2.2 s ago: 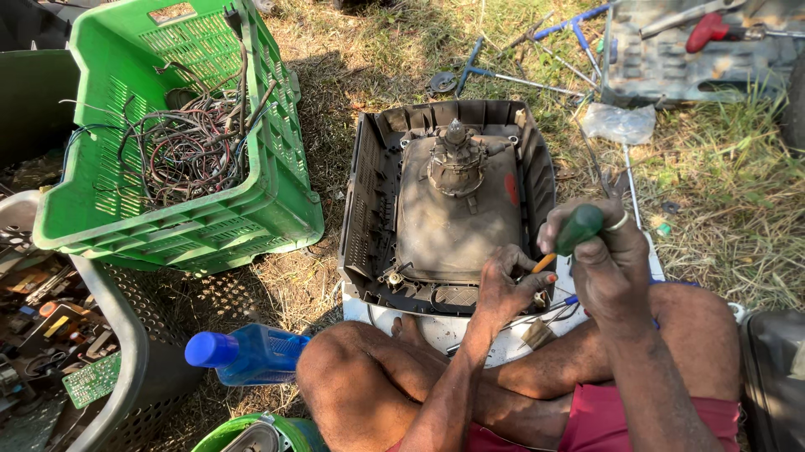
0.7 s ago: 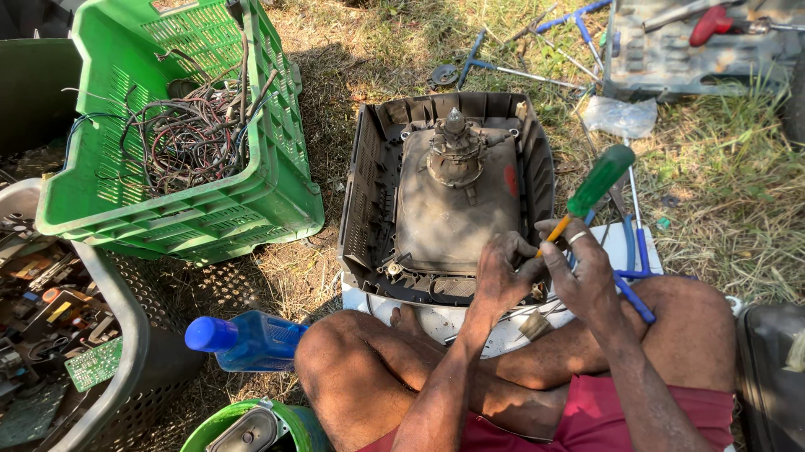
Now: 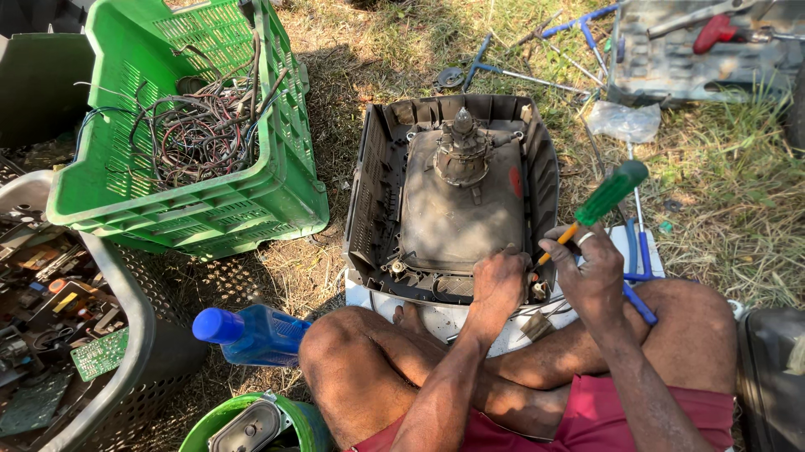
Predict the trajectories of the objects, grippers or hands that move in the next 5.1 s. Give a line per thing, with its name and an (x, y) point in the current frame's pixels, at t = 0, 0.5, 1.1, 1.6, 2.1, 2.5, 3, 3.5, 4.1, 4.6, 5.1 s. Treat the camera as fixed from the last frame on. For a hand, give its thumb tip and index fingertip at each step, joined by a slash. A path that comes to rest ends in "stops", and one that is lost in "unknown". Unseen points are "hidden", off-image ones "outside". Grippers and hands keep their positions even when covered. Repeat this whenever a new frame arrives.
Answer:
screwdriver with green handle and yellow shaft: (582, 220) (582, 217) (586, 218) (617, 222) (403, 238) (252, 326) (369, 204) (388, 209) (438, 204) (404, 223) (350, 224)
left hand: (528, 274)/(526, 267) (539, 273)/(525, 264) (532, 274)/(534, 260) (532, 252)/(524, 238) (322, 309)/(309, 298) outside/(169, 450) (342, 283)/(324, 250) (395, 249)/(395, 233) (391, 261)/(397, 248) (363, 256)/(378, 233) (385, 258)/(396, 235)
right hand: (544, 242)/(555, 233) (548, 239)/(557, 227) (557, 236)/(559, 225) (582, 230)/(576, 214) (428, 247)/(419, 241) (218, 364)/(217, 346) (337, 227)/(339, 220) (388, 164)/(398, 172) (467, 147)/(467, 172) (421, 178)/(425, 196) (340, 169)/(361, 183)

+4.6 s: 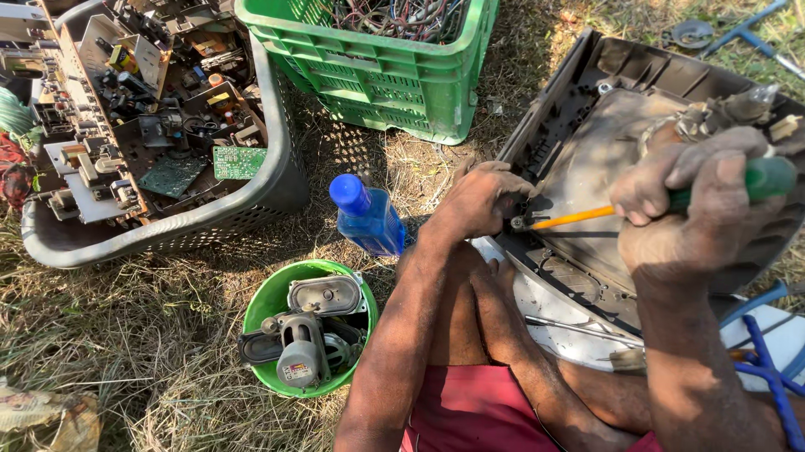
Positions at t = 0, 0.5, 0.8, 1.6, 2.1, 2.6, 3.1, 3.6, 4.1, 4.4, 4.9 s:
screwdriver with green handle and yellow shaft: (635, 207) (556, 174) (561, 174) (564, 171) (546, 178) (550, 175) (555, 166) (547, 162) (538, 174) (563, 173) (572, 167)
left hand: (501, 204)/(532, 188) (519, 217)/(544, 199) (522, 215)/(539, 201) (532, 215)/(545, 200) (530, 219)/(543, 204) (541, 211)/(537, 195) (544, 205)/(555, 184) (553, 202)/(547, 185) (543, 212)/(547, 197) (522, 208)/(536, 207) (520, 195)/(530, 190)
right hand: (723, 167)/(683, 187) (601, 102)/(600, 131) (611, 109)/(606, 142) (675, 118)/(580, 164) (602, 125)/(580, 157) (606, 113)/(576, 122) (642, 85)/(591, 114) (632, 77)/(585, 125) (619, 86)/(580, 128) (644, 128)/(594, 144) (618, 133)/(604, 123)

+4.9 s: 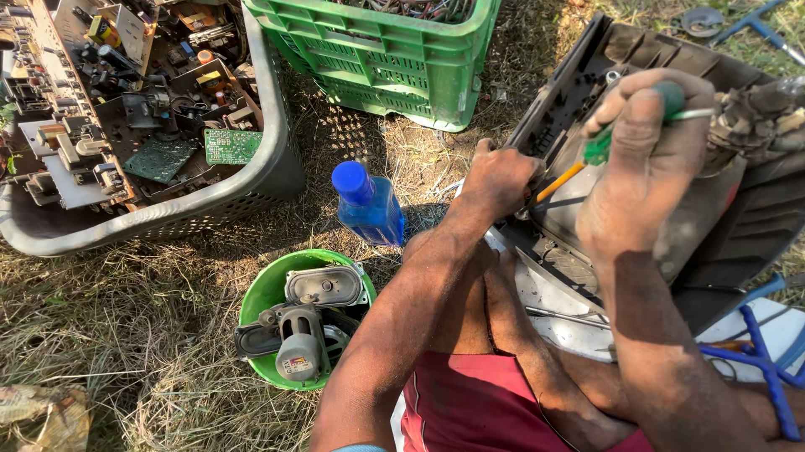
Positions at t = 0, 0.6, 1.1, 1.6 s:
screwdriver with green handle and yellow shaft: (591, 156) (575, 155) (571, 152) (567, 150)
right hand: (645, 120)/(626, 110) (678, 102)/(608, 134) (642, 114)/(608, 114) (649, 109)/(595, 112)

